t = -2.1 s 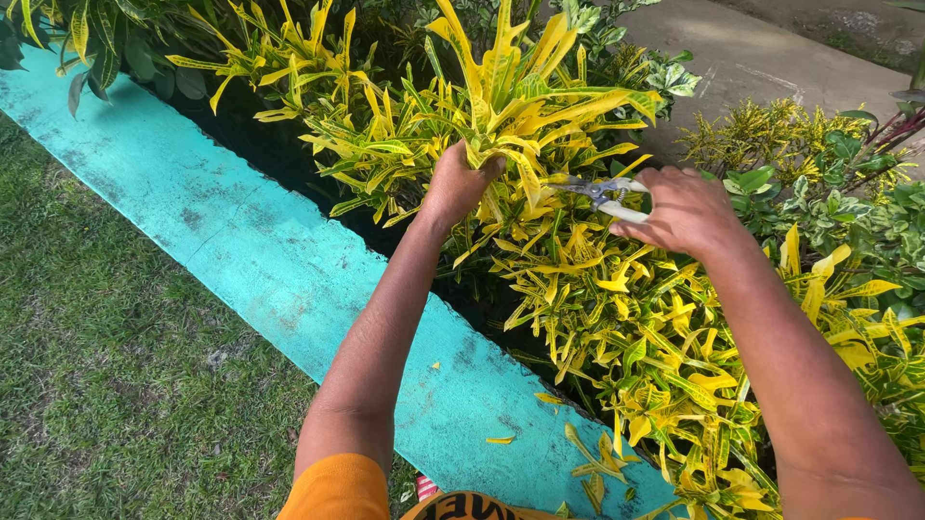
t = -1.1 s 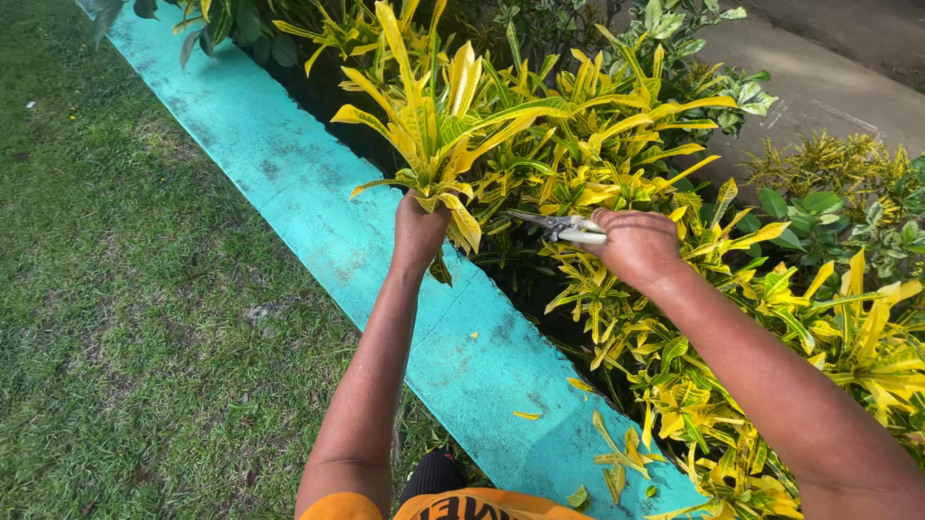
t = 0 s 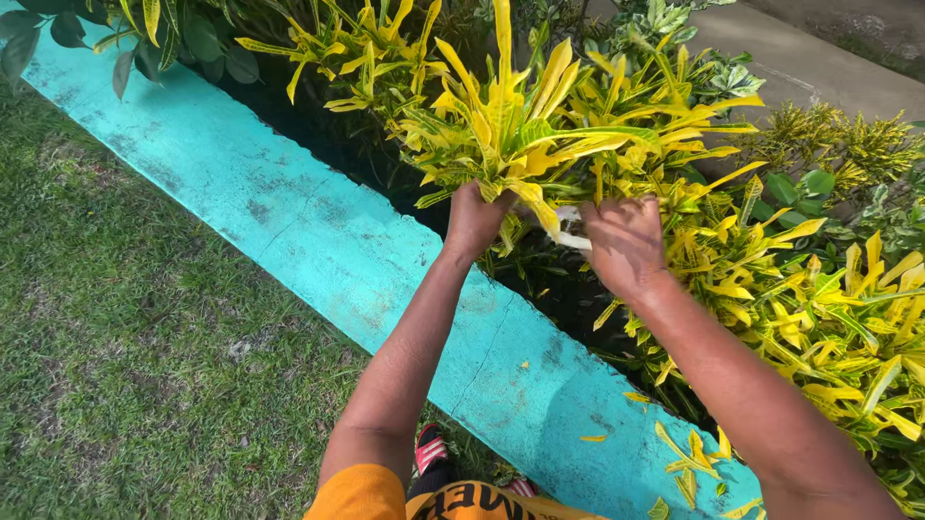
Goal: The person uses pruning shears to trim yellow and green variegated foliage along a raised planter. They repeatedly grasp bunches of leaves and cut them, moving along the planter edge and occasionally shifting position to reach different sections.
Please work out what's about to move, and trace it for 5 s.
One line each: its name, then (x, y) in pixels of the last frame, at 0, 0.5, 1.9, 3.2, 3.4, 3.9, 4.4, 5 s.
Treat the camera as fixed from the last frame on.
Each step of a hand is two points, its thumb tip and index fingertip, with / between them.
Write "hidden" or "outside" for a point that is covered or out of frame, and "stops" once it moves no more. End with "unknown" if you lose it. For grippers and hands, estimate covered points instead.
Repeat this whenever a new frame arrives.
white-handled pruning shears: (565, 224) (413, 267) (604, 242) (703, 146) (708, 150) (672, 130) (668, 122) (696, 125)
large bunch of yellow croton leaves: (503, 133) (274, 207) (405, 439) hidden hidden hidden hidden hidden
left hand: (513, 192)/(512, 182) (343, 238)/(346, 238) (582, 217)/(596, 211) (695, 115)/(680, 116) (687, 89)/(681, 88) (629, 116)/(638, 116) (637, 88)/(650, 86) (642, 66)/(650, 65)
right hand: (590, 230)/(575, 206) (430, 296)/(430, 255) (603, 297)/(628, 256) (716, 183)/(738, 152) (721, 185)/(740, 168) (682, 168)/(714, 132) (671, 155)/(711, 119) (705, 158)/(726, 137)

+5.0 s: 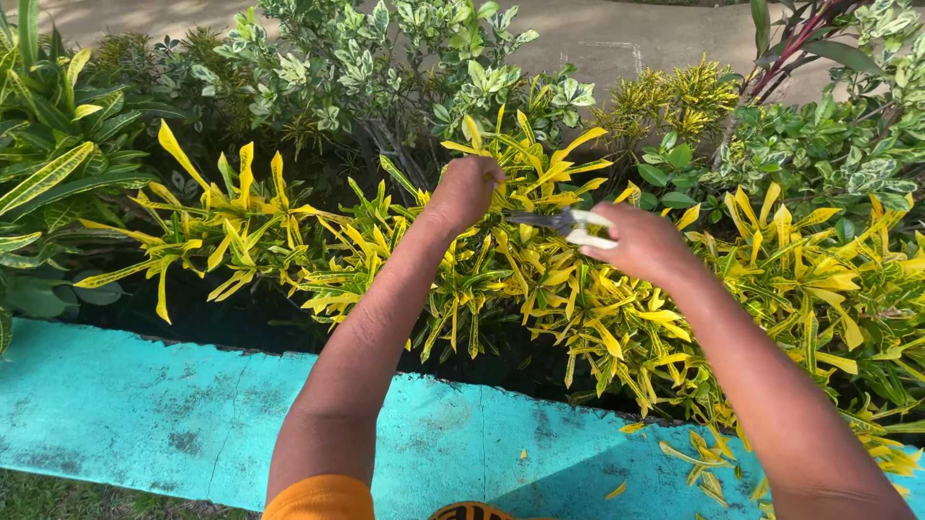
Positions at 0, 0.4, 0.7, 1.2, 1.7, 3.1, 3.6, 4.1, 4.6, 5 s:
white-handled pruning shears: (567, 222) (650, 216) (604, 197) (645, 231) (595, 210) (585, 176) (563, 173) (542, 166) (552, 174) (561, 161)
small handful of leaf clippings: hidden hidden hidden hidden hidden (493, 130) (497, 116) (486, 109) (476, 143) (478, 131)
left hand: (494, 181)/(500, 176) (536, 222)/(500, 149) (573, 212)/(565, 178) (570, 174)/(554, 172) (577, 175)/(562, 174) (509, 181)/(480, 137) (507, 136)/(494, 135) (498, 129)/(487, 126) (492, 187)/(487, 166) (488, 156)/(482, 156)
right hand: (588, 254)/(598, 225) (661, 250)/(683, 203) (621, 233)/(634, 187) (666, 268)/(679, 220) (608, 236)/(625, 216) (600, 213)/(613, 162) (583, 200)/(597, 169) (561, 191)/(576, 167) (578, 204)/(578, 161) (585, 192)/(595, 151)

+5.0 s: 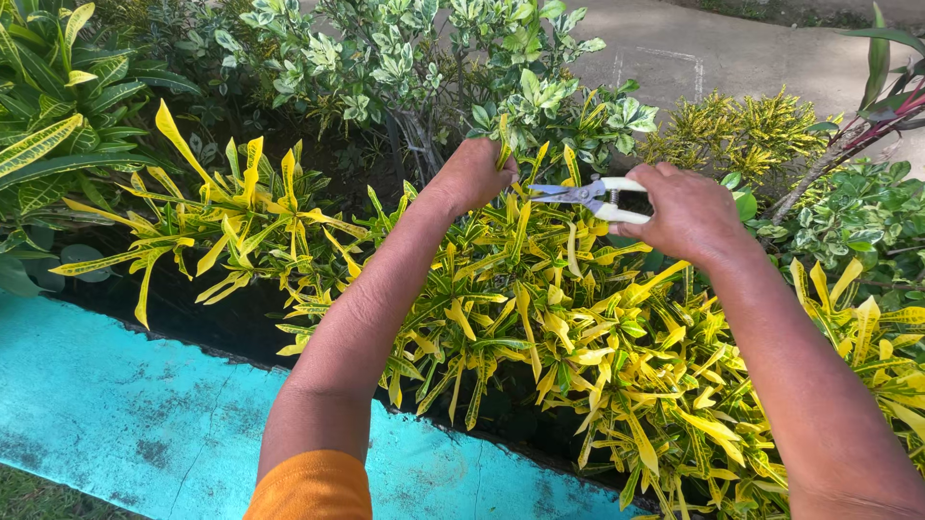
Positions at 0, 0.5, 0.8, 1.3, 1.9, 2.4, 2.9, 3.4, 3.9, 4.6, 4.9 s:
white-handled pruning shears: (591, 195) (626, 183) (654, 195) (623, 183) (604, 205) (583, 233) (569, 233) (549, 249) (559, 270) (516, 268) (535, 241)
small handful of leaf clippings: (504, 147) (518, 132) (561, 123) (569, 116) (493, 134) (514, 208) (495, 222) (514, 206) (475, 204) (420, 202) (425, 200)
left hand: (512, 176)/(505, 175) (522, 153)/(507, 154) (559, 161)/(549, 139) (562, 138)/(552, 136) (481, 156)/(471, 157) (515, 232)/(512, 217) (487, 273)/(486, 221) (523, 223)/(507, 216) (435, 276)/(418, 222) (430, 226)/(418, 218) (434, 230)/(421, 197)
right hand: (614, 233)/(631, 189) (642, 229)/(674, 197) (663, 233)/(696, 199) (635, 224)/(659, 181) (639, 247)/(645, 185) (621, 268)/(625, 212) (607, 272)/(604, 209) (574, 276)/(582, 244) (587, 303)/(596, 246) (544, 298)/(552, 256) (550, 277)/(574, 226)

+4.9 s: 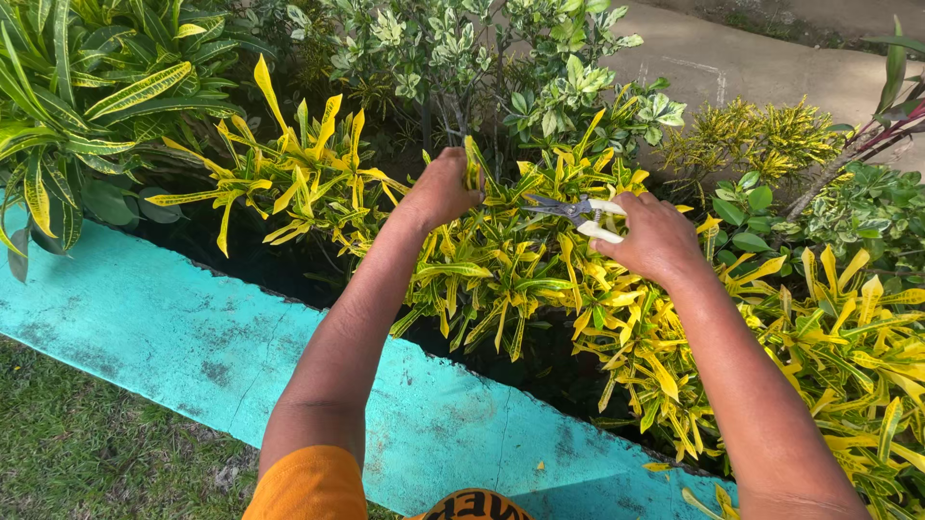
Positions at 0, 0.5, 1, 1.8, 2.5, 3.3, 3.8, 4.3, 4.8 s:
white-handled pruning shears: (580, 212) (549, 228) (622, 297) (566, 280) (611, 289) (556, 262) (616, 300) (597, 252) (579, 245)
small handful of leaf clippings: (473, 168) (502, 158) (494, 230) (489, 221) (509, 224) (514, 207) (510, 219) (480, 213) (448, 206)
left hand: (480, 197)/(468, 166) (518, 180)/(510, 148) (494, 253)/(487, 206) (504, 240)/(476, 233) (519, 244)/(505, 225) (526, 227)/(504, 217) (513, 238)/(505, 223) (544, 276)/(582, 256) (464, 212)/(443, 202)
right hand: (594, 247)/(619, 200) (576, 254)/(591, 235) (646, 334)/(665, 281) (580, 319)/(605, 273) (625, 327)/(655, 286) (578, 302)/(603, 260) (644, 334)/(663, 283) (636, 288)/(646, 241) (601, 282)/(618, 234)

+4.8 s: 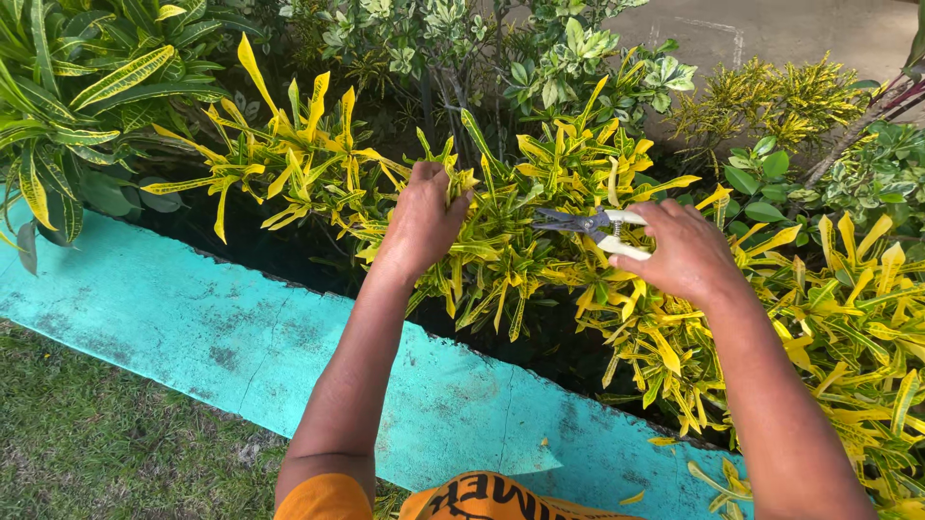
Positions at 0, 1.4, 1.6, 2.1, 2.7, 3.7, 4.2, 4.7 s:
white-handled pruning shears: (594, 225) (565, 324) (549, 321) (560, 333) (555, 330) (741, 384) (716, 359) (674, 338)
small handful of leaf clippings: (458, 186) (499, 298) (504, 302) (493, 299) (503, 302) (689, 336) (670, 300) (639, 301)
left hand: (474, 192)/(454, 182) (525, 306)/(500, 293) (525, 313)/(512, 311) (514, 306)/(504, 309) (526, 310)/(522, 312) (695, 352)/(699, 319) (678, 316)/(666, 291) (642, 326)/(631, 303)
right hand: (616, 264)/(635, 213) (580, 352)/(585, 347) (559, 341)/(563, 337) (563, 368)/(574, 367) (554, 362)/(561, 369) (742, 431)/(808, 402) (723, 390)/(760, 389) (685, 379)/(724, 343)

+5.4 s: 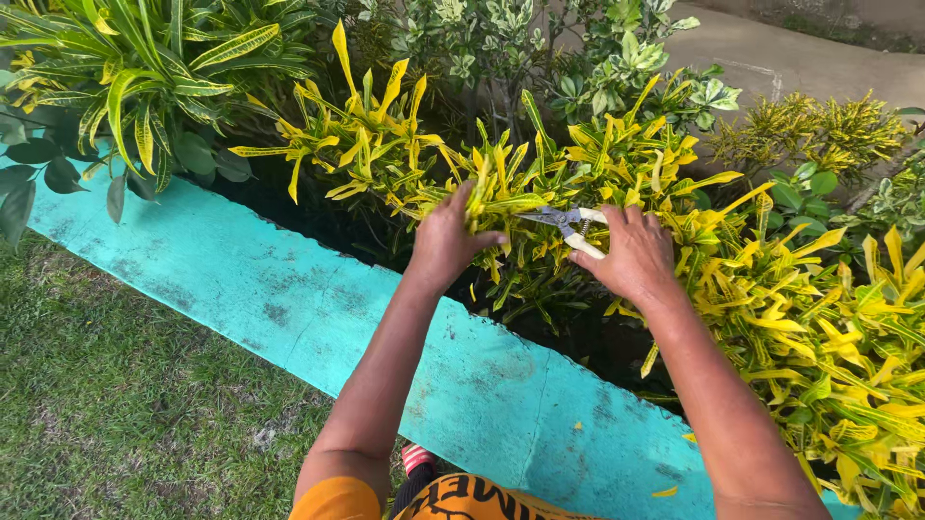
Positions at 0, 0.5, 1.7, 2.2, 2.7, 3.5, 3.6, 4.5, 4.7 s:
white-handled pruning shears: (565, 221) (570, 223) (572, 191) (636, 144) (602, 138) (573, 214) (563, 214) (564, 225) (539, 238)
small handful of leaf clippings: (478, 202) (492, 164) (523, 147) (534, 112) (569, 102) (478, 194) (495, 194) (452, 188) (450, 198)
left hand: (503, 239)/(467, 182) (504, 176)/(487, 163) (534, 170)/(516, 146) (545, 131)/(535, 128) (577, 119)/(568, 114) (483, 234)/(485, 188) (501, 233)/(503, 182) (464, 204)/(458, 191) (465, 215)/(456, 208)
right hand: (573, 259)/(605, 210) (584, 254)/(609, 222) (572, 225)/(607, 198) (642, 183)/(679, 142) (614, 172)/(640, 147) (601, 250)/(613, 194) (588, 248)/(601, 194) (600, 257)/(603, 198) (573, 262)/(575, 221)

